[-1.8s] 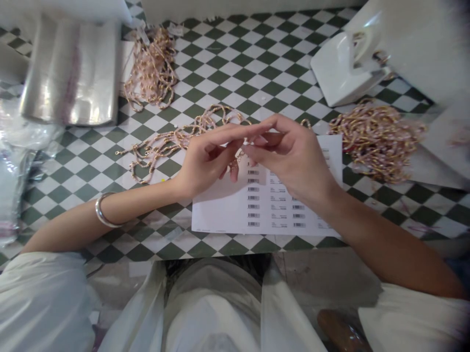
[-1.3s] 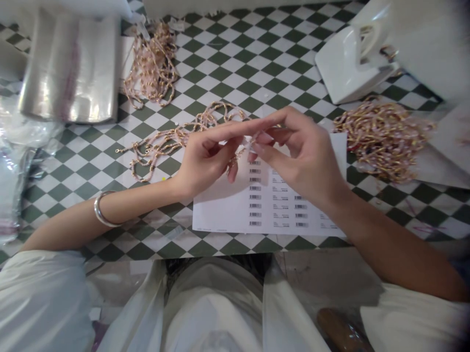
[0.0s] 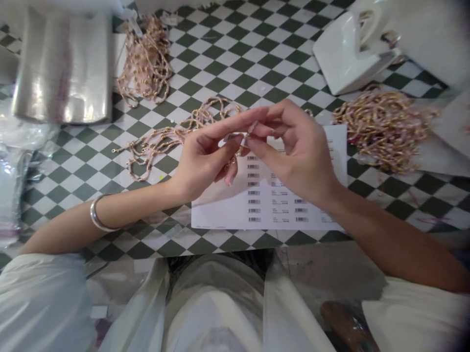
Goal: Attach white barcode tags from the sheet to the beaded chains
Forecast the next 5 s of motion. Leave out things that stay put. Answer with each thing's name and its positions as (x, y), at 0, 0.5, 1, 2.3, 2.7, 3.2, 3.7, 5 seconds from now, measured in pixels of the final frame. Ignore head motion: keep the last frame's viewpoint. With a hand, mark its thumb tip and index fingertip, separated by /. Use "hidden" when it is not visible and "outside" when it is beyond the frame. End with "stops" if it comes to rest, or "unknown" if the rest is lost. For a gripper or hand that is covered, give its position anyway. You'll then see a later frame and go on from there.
pink and gold beaded chain: (236, 154) (238, 154) (240, 152) (245, 145) (240, 147) (237, 143) (231, 137) (243, 136)
white barcode tag: (239, 137) (239, 137) (236, 135) (250, 129) (250, 133) (250, 128) (255, 131) (258, 130)
left hand: (245, 135)/(269, 106) (248, 140)/(269, 106) (247, 137)/(271, 106) (251, 142)/(255, 115) (246, 141)/(244, 138) (243, 143)/(243, 139) (248, 132)/(242, 132) (260, 133)/(250, 145)
right hand: (242, 138)/(254, 132) (242, 138)/(256, 134) (242, 139)/(255, 129) (262, 134)/(253, 120) (263, 136)/(250, 119) (268, 134)/(259, 117) (282, 106)/(269, 103) (267, 120)/(270, 139)

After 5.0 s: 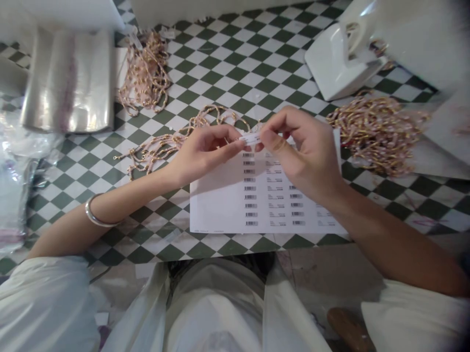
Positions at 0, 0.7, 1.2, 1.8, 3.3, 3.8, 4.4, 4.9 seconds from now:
pink and gold beaded chain: hidden hidden hidden hidden (349, 186) (321, 20) (201, 77) (263, 116)
right hand: (257, 129)/(262, 145) (290, 112)/(267, 115) (249, 143)/(238, 132) (245, 152)/(232, 133) unknown

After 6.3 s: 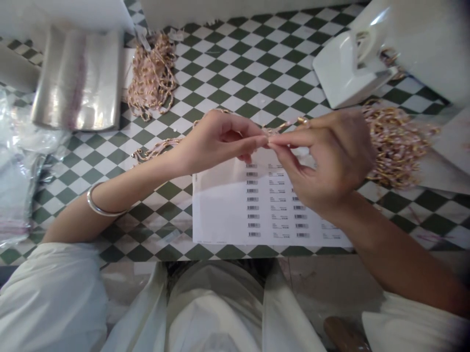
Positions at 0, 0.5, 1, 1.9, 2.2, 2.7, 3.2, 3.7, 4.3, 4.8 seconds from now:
pink and gold beaded chain: (281, 128) (267, 134) (271, 131) (288, 115) (287, 119) (284, 122) (281, 125) (281, 126) (282, 121) (276, 122)
left hand: (271, 145)/(266, 151) (260, 143)/(253, 152) (257, 132)/(252, 141) (264, 130)/(253, 140) (264, 147)/(259, 156) (265, 152)/(259, 160) (266, 151)/(257, 160) (261, 149)/(255, 158) (258, 126)/(253, 134) (267, 152)/(265, 147)
right hand: (271, 140)/(275, 140) (260, 148)/(260, 146) (288, 126)/(271, 105) (287, 150)/(308, 58) (280, 158)/(305, 67) (295, 156)/(293, 67) (291, 158)/(287, 75) (285, 163)/(284, 81) (281, 150)/(294, 82) (283, 152)/(276, 90)

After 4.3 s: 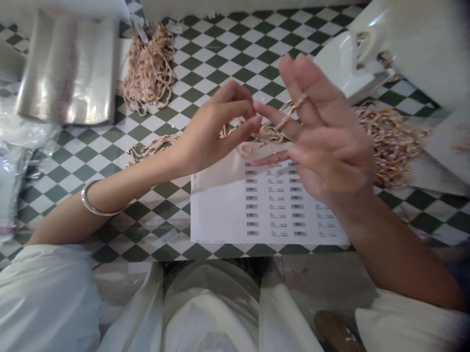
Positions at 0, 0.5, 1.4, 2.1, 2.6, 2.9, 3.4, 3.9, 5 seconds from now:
white barcode label sheet: (266, 192) (266, 192) (266, 192) (256, 205) (247, 197) (249, 200) (249, 203) (249, 205) (251, 198)
pink and gold beaded chain: (286, 116) (280, 118) (234, 139) hidden hidden hidden hidden hidden hidden
white barcode tag: hidden hidden (253, 171) (253, 171) (253, 171) (253, 171) (243, 169) (242, 169) (266, 184)
left hand: (260, 122)/(254, 131) (269, 149)/(266, 144) (245, 148)/(260, 135) (249, 187)/(250, 141) (236, 177)/(246, 139) (236, 175)/(243, 149) (238, 175)/(245, 148) (240, 176)/(247, 142) (256, 167)/(250, 169)
right hand: (285, 147)/(306, 73) (287, 149)/(283, 83) (249, 164)/(244, 148) (262, 175)/(252, 173) (255, 157)/(251, 163) (247, 169)/(239, 160) (241, 164)/(237, 164) (243, 166)/(246, 171) (259, 153)/(251, 159)

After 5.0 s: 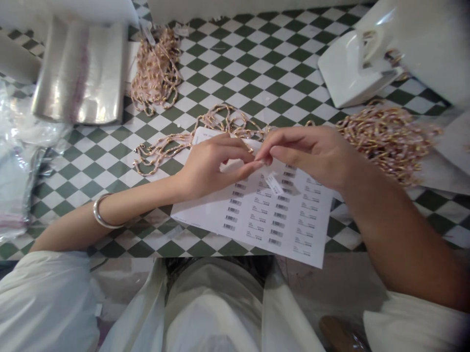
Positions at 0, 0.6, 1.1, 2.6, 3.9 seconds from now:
pink and gold beaded chain: hidden (229, 131) (216, 137) (256, 117) (271, 112)
white barcode tag: (272, 182) (264, 132) (270, 126) (293, 117) (258, 146)
left hand: (262, 165)/(256, 167) (241, 124)/(247, 132) (233, 125)/(251, 128) (244, 127)/(272, 108) (263, 164)/(311, 108)
right hand: (265, 151)/(257, 158) (262, 143)/(271, 140) (300, 113)/(277, 122) (297, 117)/(302, 131) (262, 144)/(274, 152)

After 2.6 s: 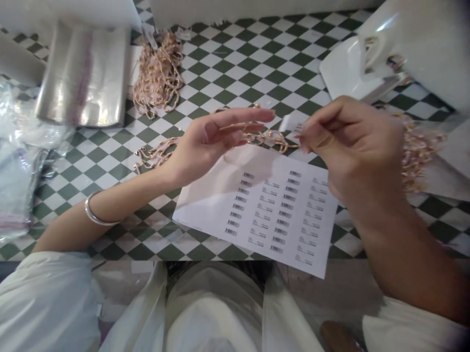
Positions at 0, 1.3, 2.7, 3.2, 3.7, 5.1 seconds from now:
pink and gold beaded chain: (256, 122) (271, 118) (280, 140) (280, 138) (276, 134) (252, 171)
white barcode tag: (293, 123) (257, 152) (252, 167) (255, 164) (253, 159) (263, 158)
left hand: (244, 132)/(272, 114) (263, 169)/(311, 115) (264, 168)/(307, 149) (253, 168)/(309, 146) (247, 160)/(317, 141) (256, 156)/(318, 128)
right hand: (297, 123)/(302, 137) (262, 149)/(273, 157) (255, 154)/(261, 162) (256, 153)/(277, 162) (259, 151)/(272, 162) (262, 154)/(261, 150)

